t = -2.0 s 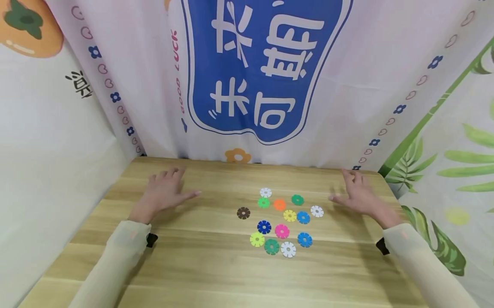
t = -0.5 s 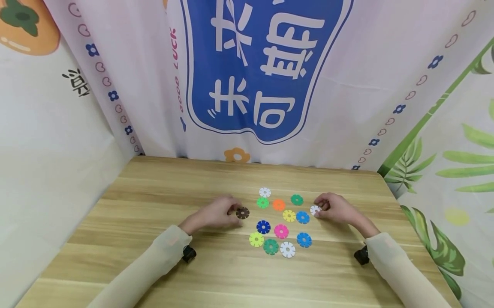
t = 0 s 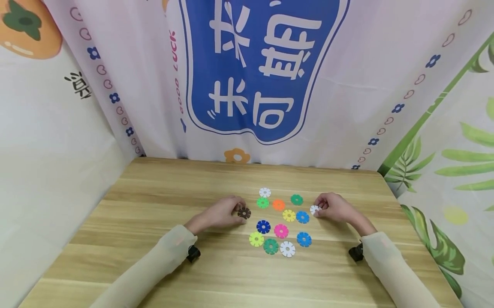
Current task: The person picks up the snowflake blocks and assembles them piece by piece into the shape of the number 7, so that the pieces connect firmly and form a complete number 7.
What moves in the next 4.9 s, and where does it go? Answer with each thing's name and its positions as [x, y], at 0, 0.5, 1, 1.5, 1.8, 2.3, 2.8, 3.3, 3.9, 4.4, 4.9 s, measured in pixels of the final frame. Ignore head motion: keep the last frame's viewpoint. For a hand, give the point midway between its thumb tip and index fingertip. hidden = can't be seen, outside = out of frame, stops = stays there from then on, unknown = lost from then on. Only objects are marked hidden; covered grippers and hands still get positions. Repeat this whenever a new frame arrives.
brown snowflake block: [244, 213] [244, 216] [245, 218] [250, 213] [254, 210] [260, 210] [258, 210] [263, 215] [262, 218] [261, 216] [253, 217]
white snowflake block: [315, 210] [315, 211] [313, 213] [306, 206] [296, 203] [283, 209] [276, 213] [274, 213] [273, 216] [272, 216] [263, 216]
left hand: [239, 214] [238, 218] [239, 215] [241, 211] [244, 209] [250, 208] [249, 209] [254, 213] [256, 217] [253, 216] [244, 217]
right hand: [308, 211] [308, 212] [307, 211] [301, 204] [293, 205] [280, 209] [273, 214] [270, 216] [271, 219] [271, 220] [292, 233]

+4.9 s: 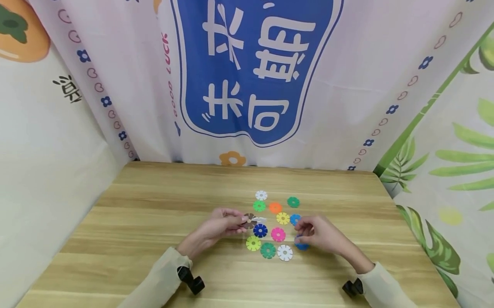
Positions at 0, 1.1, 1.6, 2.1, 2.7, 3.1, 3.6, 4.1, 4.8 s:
light blue snowflake block: [301, 243] [300, 243] [281, 225] [275, 219] [272, 219] [270, 224] stops
right hand: [289, 236] [290, 243] [278, 224] [272, 219] [269, 219] [266, 223] [266, 224] [286, 207] [289, 222]

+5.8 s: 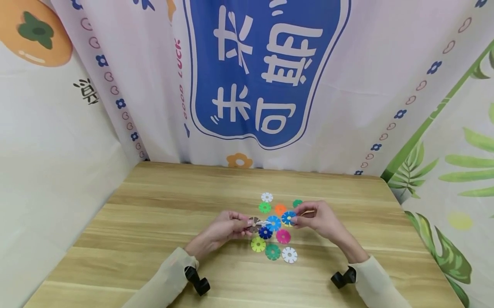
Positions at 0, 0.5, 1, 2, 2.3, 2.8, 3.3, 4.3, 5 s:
light blue snowflake block: [289, 217] [284, 221] [283, 224] [280, 225] [275, 228] [277, 225] stops
green snowflake block: [298, 203] [298, 203] [298, 203] [298, 203] [298, 203] [298, 203] [299, 204] [299, 204] [293, 215]
right hand: [285, 218] [281, 225] [280, 227] [277, 230] [272, 233] [285, 215] [294, 203] [293, 204] [290, 214]

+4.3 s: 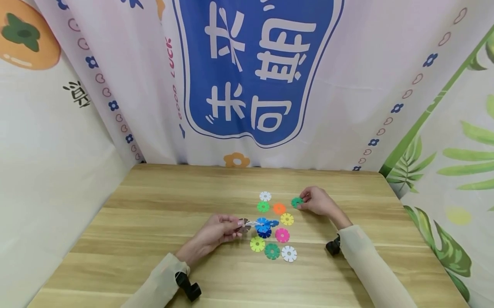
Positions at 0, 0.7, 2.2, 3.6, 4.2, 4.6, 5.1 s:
brown snowflake block: [244, 226] [244, 225] [244, 226] [243, 223] [237, 257] [243, 272] [245, 272]
white snowflake block: [253, 224] [253, 223] [254, 224] [252, 221] [247, 248] [250, 261] [251, 259]
light blue snowflake block: [262, 225] [262, 224] [264, 224] [261, 220] [255, 243] [257, 251] [255, 249]
light blue snowflake block: [273, 223] [273, 223] [274, 223] [271, 219] [263, 236] [264, 240] [260, 237]
green snowflake block: [297, 203] [292, 214] [284, 222] [280, 218] [271, 229] [268, 233] [264, 229]
left hand: [237, 225] [236, 223] [237, 224] [235, 222] [250, 232] [256, 238] [254, 233]
right hand: [292, 203] [289, 213] [280, 222] [276, 217] [265, 226] [261, 228] [270, 216]

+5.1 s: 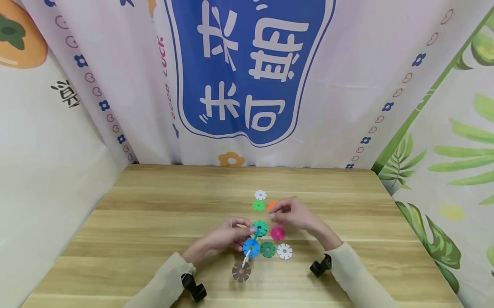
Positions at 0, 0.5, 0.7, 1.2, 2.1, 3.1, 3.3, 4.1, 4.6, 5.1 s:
brown snowflake block: [241, 271] [241, 268] [240, 265] [244, 270] [249, 267] [254, 266] [256, 265] [245, 267] [246, 273] [250, 271]
white snowflake block: [246, 258] [244, 255] [243, 253] [247, 257] [250, 254] [253, 253] [255, 252] [247, 254] [248, 260] [251, 258]
green snowflake block: [259, 228] [254, 223] [252, 221] [253, 225] [251, 222] [251, 222] [252, 222] [250, 223] [252, 227] [254, 227]
yellow snowflake block: hidden [282, 218] [282, 217] [282, 217] [269, 212] [265, 221] [265, 221] [262, 222] stops
right hand: [265, 215] [277, 210] [277, 217] [277, 218] [264, 211] [262, 225] [263, 224] [260, 228] [260, 233] [261, 232]

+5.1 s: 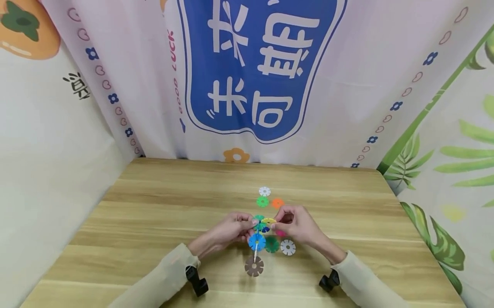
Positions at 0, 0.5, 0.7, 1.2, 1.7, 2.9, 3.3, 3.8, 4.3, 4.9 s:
brown snowflake block: [254, 266] [248, 261] [248, 261] [246, 260] [246, 261] [250, 266] [251, 265] [252, 261] [253, 263] [254, 257]
light blue snowflake block: [257, 242] [249, 238] [250, 238] [248, 238] [248, 238] [252, 242] [252, 242] [254, 238] [255, 240] [253, 235]
green snowflake block: [259, 222] [252, 219] [252, 219] [250, 218] [250, 218] [253, 222] [254, 222] [256, 219] [256, 219] [251, 215]
yellow snowflake block: [268, 221] [261, 218] [262, 218] [260, 217] [259, 217] [262, 221] [263, 220] [265, 217] [265, 219] [260, 214]
white snowflake block: [288, 247] [288, 247] [290, 249] [293, 247] [289, 241] [274, 224] [273, 222] [274, 220] [274, 219] [270, 212]
pink snowflake block: [281, 233] [282, 233] [285, 234] [295, 237] hidden [297, 240] stops
left hand: [248, 228] [242, 223] [243, 223] [241, 223] [242, 223] [244, 226] [245, 226] [248, 223] [248, 220] [243, 216]
right hand: [266, 228] [269, 243] [272, 241] [282, 246] [281, 238] [270, 222] [269, 221] [271, 220] [274, 220] [289, 239]

